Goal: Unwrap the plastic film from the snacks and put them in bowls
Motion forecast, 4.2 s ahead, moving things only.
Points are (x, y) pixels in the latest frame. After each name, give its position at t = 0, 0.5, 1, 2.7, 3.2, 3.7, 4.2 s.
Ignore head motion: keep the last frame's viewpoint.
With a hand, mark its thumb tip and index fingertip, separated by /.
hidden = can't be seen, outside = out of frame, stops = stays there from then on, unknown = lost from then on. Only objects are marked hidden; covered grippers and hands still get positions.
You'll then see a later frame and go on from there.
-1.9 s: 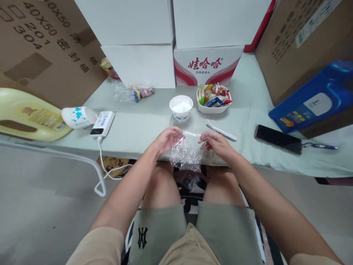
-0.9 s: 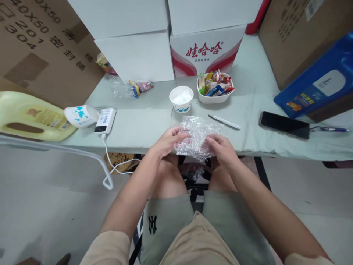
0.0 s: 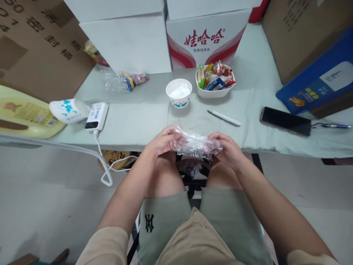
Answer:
clear plastic film sheet: (195, 144) (197, 137) (195, 147) hidden hidden hidden hidden
left hand: (183, 136)/(182, 133) (182, 134)/(177, 122) (198, 154)/(195, 143) (184, 95)/(182, 94) (178, 92)/(179, 91) (178, 101)/(182, 103) (185, 92)/(186, 91)
right hand: (212, 139)/(209, 140) (211, 136)/(213, 134) (199, 154)/(196, 156) (209, 129)/(208, 131) stops

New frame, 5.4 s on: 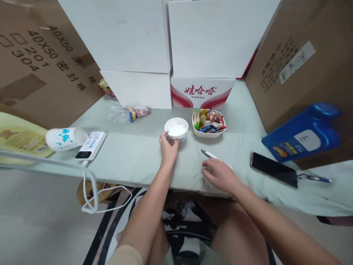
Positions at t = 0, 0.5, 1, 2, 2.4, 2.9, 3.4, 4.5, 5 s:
white paper cup with teal print: (176, 130) (175, 129) (183, 127) (234, 106) (234, 106) (234, 106) (234, 106) hidden hidden
white bowl filled with snacks: (208, 123) (209, 122) (230, 138) (212, 132) (222, 122) (240, 125) (242, 115) (241, 95) (241, 95)
left hand: (175, 139)/(169, 130) (176, 143)/(172, 133) (181, 135)/(179, 133) (180, 143)/(178, 136) (177, 146)/(177, 137) (186, 144)/(185, 136) (188, 146)/(188, 140) (158, 148)/(159, 143) (138, 148)/(138, 149)
right hand: (203, 168)/(202, 167) (207, 141)/(206, 133) (229, 152)/(231, 153) (208, 147)/(207, 146) (219, 134)/(221, 133) (233, 143)/(235, 139) (228, 131)/(234, 126) (158, 123)/(160, 125) (101, 107)/(98, 104)

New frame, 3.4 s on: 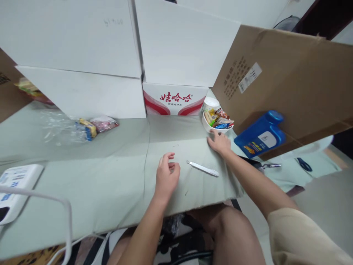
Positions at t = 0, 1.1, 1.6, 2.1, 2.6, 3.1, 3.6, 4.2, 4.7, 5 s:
white bowl filled with snacks: (217, 121) (213, 102) stops
translucent pink bowl: (41, 98) (41, 98) (44, 100) (55, 107) (22, 128) (68, 135) (110, 127) (105, 111) (188, 102) (200, 138)
pile of film-wrapped snacks: (29, 88) (29, 88) (29, 88) (31, 96) outside (47, 118) hidden hidden (120, 132) (120, 132)
left hand: (176, 163)/(175, 155) (140, 175)/(140, 168) (108, 181)/(109, 182) (96, 185)/(98, 187) (98, 186)/(97, 187) (116, 184)/(116, 186) (150, 175)/(154, 175) (153, 172)/(155, 172) (140, 174)/(141, 175) (89, 180)/(90, 180)
right hand: (208, 138)/(212, 132) (134, 141)/(136, 142) (27, 125)/(17, 120) (44, 125)/(45, 115) outside/(2, 144) (42, 157)/(58, 150) (105, 130)/(113, 122) (103, 105)/(118, 110) (188, 133)/(191, 131) (198, 159)/(197, 153)

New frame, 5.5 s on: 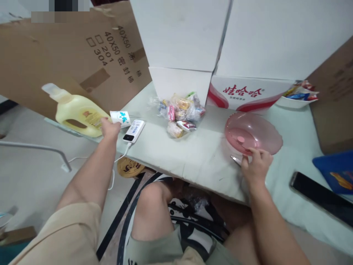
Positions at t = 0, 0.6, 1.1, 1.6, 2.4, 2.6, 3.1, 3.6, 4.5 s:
translucent pink bowl: (253, 135) (259, 133) (263, 133) (260, 133) stops
white paper cup with teal print: (120, 119) (215, 123) (220, 119) stops
white utility knife: (237, 160) (237, 160) (237, 160) (237, 160) (237, 160) (241, 162) (237, 155) (232, 154) (218, 154)
white and brown snack packet: (187, 126) (187, 126) (187, 126) (191, 127) (207, 147) (198, 147) (201, 147) (211, 158) (205, 145)
clear plastic film sheet: (187, 126) (187, 126) (187, 126) (191, 127) (207, 147) (198, 147) (201, 147) (211, 158) (205, 145)
left hand: (120, 124)/(110, 118) (216, 135)/(220, 135) (197, 135)/(198, 128) (197, 134)/(191, 125) (206, 150)/(202, 142) (199, 147)/(194, 141) (203, 149)/(200, 142) (209, 162)/(208, 146) (205, 149)/(201, 140)
right hand: (245, 155)/(245, 150) (252, 155)/(247, 149) (247, 153)/(242, 146) (218, 154)/(213, 148) (219, 154)/(219, 148) (240, 164)/(240, 158) (235, 160)/(233, 157) (222, 158)/(223, 158) (220, 160)/(215, 154)

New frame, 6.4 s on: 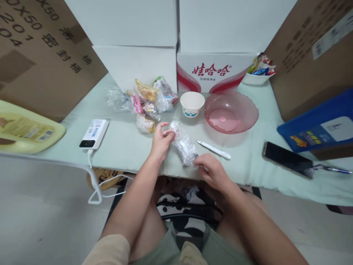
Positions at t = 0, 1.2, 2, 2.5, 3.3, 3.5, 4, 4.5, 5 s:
white and brown snack packet: (185, 148) (183, 148) (190, 152) (191, 149) (195, 141) (197, 144) (238, 142) (221, 111) (215, 121)
clear plastic film sheet: (183, 144) (181, 152) (182, 162) (181, 158) (167, 138) (170, 144) (168, 154) stops
left hand: (176, 134)/(167, 126) (175, 135)/(170, 141) (189, 146)/(187, 145) (181, 139)/(176, 136) (148, 116)/(147, 128) (146, 121)/(144, 131) (151, 123)/(149, 131) (158, 125)/(155, 132) (159, 126)/(156, 133)
right hand: (200, 165)/(191, 165) (195, 157)/(193, 152) (188, 149)/(190, 141) (193, 146)/(195, 142) (198, 144)/(196, 142) (202, 143)/(197, 141) (229, 144)/(239, 137) (214, 119)/(225, 111) (214, 121)/(213, 120)

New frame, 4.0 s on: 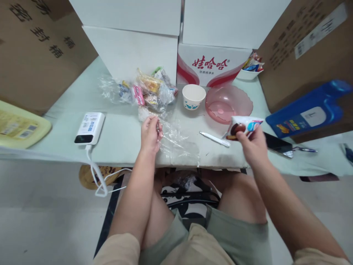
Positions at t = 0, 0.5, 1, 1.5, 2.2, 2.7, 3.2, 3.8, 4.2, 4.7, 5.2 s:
white and brown snack packet: (243, 128) (221, 103) (216, 113) stops
clear plastic film sheet: (178, 144) (179, 145) (179, 145) (173, 142) (178, 147) (187, 144) (182, 142) (183, 143) (184, 151) (187, 148) (184, 143)
left hand: (160, 114)/(157, 122) (167, 116)/(164, 123) (168, 116)/(164, 123) (164, 129)/(164, 138) (156, 126)/(158, 135) (167, 136)/(167, 134) (161, 138)/(167, 133) (164, 159)/(166, 160) (160, 146)/(157, 150) (163, 145)/(160, 147) (160, 129)/(155, 128)
right hand: (234, 131)/(241, 125) (214, 111)/(224, 103) (218, 111)/(217, 111) (194, 149)/(180, 139) (198, 146)/(200, 144) (207, 148)/(198, 141) (200, 165)/(192, 154) (204, 170)/(197, 166) (215, 159)/(209, 154) (215, 140)/(215, 140) (208, 149)/(208, 134)

